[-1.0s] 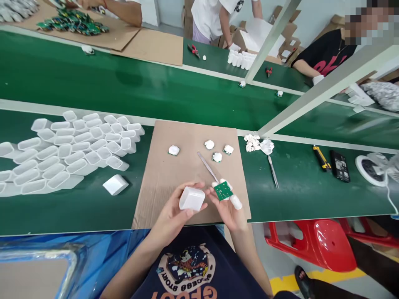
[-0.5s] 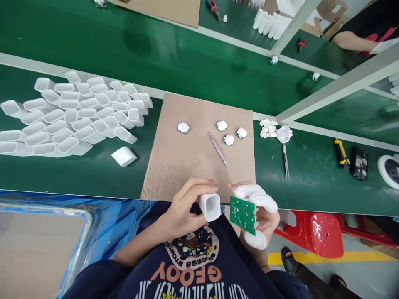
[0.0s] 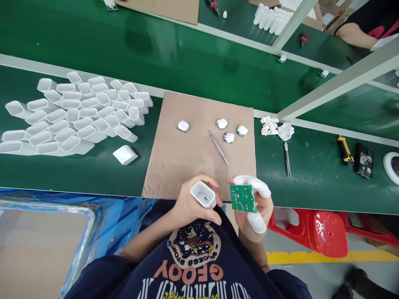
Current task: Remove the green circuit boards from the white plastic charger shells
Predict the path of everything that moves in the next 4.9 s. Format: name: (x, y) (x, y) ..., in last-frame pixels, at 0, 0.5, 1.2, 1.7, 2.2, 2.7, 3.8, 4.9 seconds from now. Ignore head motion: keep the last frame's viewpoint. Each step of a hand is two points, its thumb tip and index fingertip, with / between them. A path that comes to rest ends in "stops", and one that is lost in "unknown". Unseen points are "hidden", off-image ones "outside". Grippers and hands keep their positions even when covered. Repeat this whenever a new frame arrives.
white plastic charger shell: (203, 195) (213, 200) (208, 198) (208, 199) (211, 202) (212, 200) (212, 195) (211, 194)
green circuit board: (243, 198) (233, 208) (214, 215) (213, 207) (216, 208) (212, 203) (214, 196) (213, 194)
left hand: (222, 227)/(215, 187) (222, 208)/(219, 187) (216, 207)/(214, 188) (219, 207)/(213, 185) (219, 209)/(214, 186) (222, 209)/(216, 184) (224, 204)/(218, 179) (209, 191)/(217, 178)
right hand: (251, 213)/(252, 185) (227, 230)/(248, 199) (204, 232)/(220, 209) (203, 222)/(222, 197) (206, 221)/(221, 200) (205, 225)/(216, 197) (215, 216)/(224, 187) (217, 208)/(215, 202)

